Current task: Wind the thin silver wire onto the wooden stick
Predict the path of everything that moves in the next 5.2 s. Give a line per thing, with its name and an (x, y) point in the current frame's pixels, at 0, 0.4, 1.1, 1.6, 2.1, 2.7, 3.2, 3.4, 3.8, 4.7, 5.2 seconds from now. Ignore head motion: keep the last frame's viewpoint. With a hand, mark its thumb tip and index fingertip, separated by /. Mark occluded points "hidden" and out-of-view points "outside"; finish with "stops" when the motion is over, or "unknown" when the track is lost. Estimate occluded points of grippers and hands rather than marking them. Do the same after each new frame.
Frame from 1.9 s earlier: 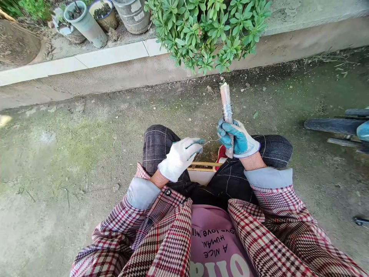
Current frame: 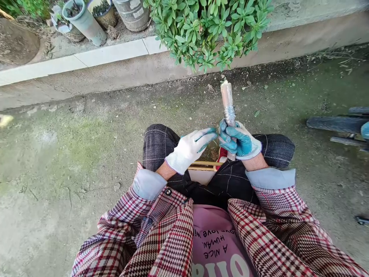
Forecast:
thin silver wire: (216, 138) (214, 141) (215, 149) stops
left hand: (206, 143)/(215, 136) (206, 145)/(215, 135) (209, 153)/(213, 149) (203, 149)/(204, 155) (202, 143)/(204, 147) (205, 154)/(208, 145) (206, 151)/(209, 146) (208, 151)/(210, 144) (207, 153)/(210, 148) (208, 152)/(211, 148) (205, 150)/(208, 155)

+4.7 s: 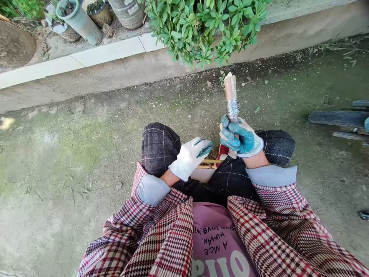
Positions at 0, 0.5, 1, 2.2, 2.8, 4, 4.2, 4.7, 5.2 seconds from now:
wooden stick with wire coil: (233, 113) (232, 114) (230, 117) (235, 112) (237, 110) (222, 119) (223, 118) (219, 113) (219, 153)
thin silver wire: (214, 146) (212, 145) (213, 152) (216, 147) (215, 143) (202, 137) (201, 139) (199, 142) (197, 149)
left hand: (208, 150)/(211, 145) (205, 147)/(208, 152) (208, 147)/(209, 155) (210, 157)/(214, 150) (209, 149)/(209, 145) (191, 150)/(196, 147) (189, 155)/(196, 152) (189, 160)/(196, 157) (185, 143)/(188, 144)
right hand: (230, 128)/(228, 126) (228, 128)/(226, 126) (224, 134)/(222, 132) (227, 126)/(228, 124) (230, 121)/(229, 119) (214, 126)/(216, 120) (216, 124)/(219, 118) (219, 122)/(222, 119) (231, 157)/(231, 156)

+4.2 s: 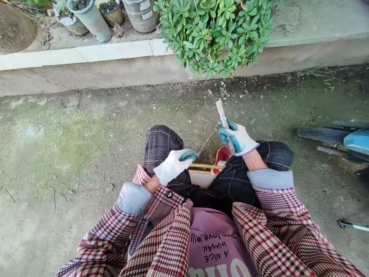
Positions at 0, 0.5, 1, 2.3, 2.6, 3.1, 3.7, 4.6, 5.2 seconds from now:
wooden stick with wire coil: (225, 125) (221, 121) (220, 159) (218, 128) (209, 162) (211, 133) (210, 164) (210, 162) (212, 144)
thin silver wire: (205, 144) (202, 147) (198, 153) (208, 139) (204, 153) (207, 140) (207, 154) (206, 152) (203, 144)
left hand: (192, 159)/(198, 157) (192, 165)/(198, 162) (187, 148)/(190, 149) (200, 149)/(205, 148) (198, 149)/(201, 148) (202, 146)/(206, 145) (202, 151)/(205, 151) (201, 145)/(201, 146) (200, 148)/(202, 147)
right hand: (219, 131)/(221, 125) (220, 129)/(223, 127) (231, 164)/(231, 162) (216, 136)/(218, 137) (220, 165)/(223, 163) (210, 139)/(213, 140) (219, 168)/(222, 165) (219, 166)/(223, 163) (218, 149)/(220, 148)

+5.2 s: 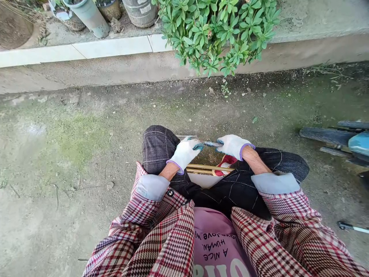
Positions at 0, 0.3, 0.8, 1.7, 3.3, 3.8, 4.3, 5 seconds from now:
wooden stick with wire coil: (212, 144) (213, 140) (212, 136) (213, 135) (213, 151) (215, 136) (214, 152) (211, 141)
left hand: (200, 148)/(202, 147) (200, 148)/(200, 147) (206, 152)/(210, 151) (204, 150)/(209, 149) (200, 150)/(202, 150) (203, 147)/(206, 146) (201, 151)/(203, 151) (204, 150)/(209, 145)
right hand: (218, 149)/(220, 148) (218, 146)/(220, 145) (212, 143)/(213, 143) (213, 141)/(215, 142) (221, 155)/(222, 154) (215, 145)/(219, 143) (222, 155)/(223, 155) (214, 146)/(218, 147)

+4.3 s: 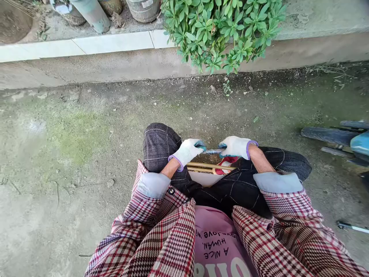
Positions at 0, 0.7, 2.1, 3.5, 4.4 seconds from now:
wooden stick with wire coil: (214, 151) (212, 140) (215, 148) (214, 150) (213, 136)
thin silver wire: (205, 149) (206, 144) (205, 144) (205, 149) (209, 140)
left hand: (202, 149)/(204, 149) (205, 148)/(210, 144) (205, 148)/(206, 148) (202, 151)/(205, 150) (204, 146)/(209, 144)
right hand: (223, 154)/(224, 154) (215, 144)/(219, 145) (219, 156)/(223, 154) (222, 155)/(223, 154) (215, 140)/(218, 140)

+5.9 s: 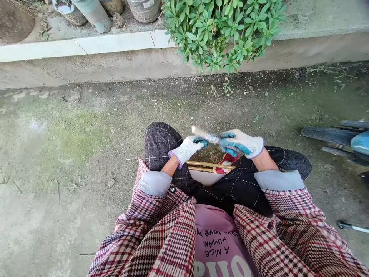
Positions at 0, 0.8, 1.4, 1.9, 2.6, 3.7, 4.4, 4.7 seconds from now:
wooden stick with wire coil: (215, 139) (221, 127) (215, 144) (215, 148) (218, 137) (213, 158) (217, 148) (214, 152)
thin silver wire: (208, 142) (212, 135) (207, 144) (207, 143) (209, 142) (209, 148) (205, 142) (205, 145)
right hand: (218, 144)/(222, 147) (220, 131)/(223, 134) (220, 147)/(223, 147) (221, 152)/(221, 151) (220, 144)/(220, 144) (220, 160)/(221, 158) (222, 154)/(222, 153) (219, 154)/(222, 155)

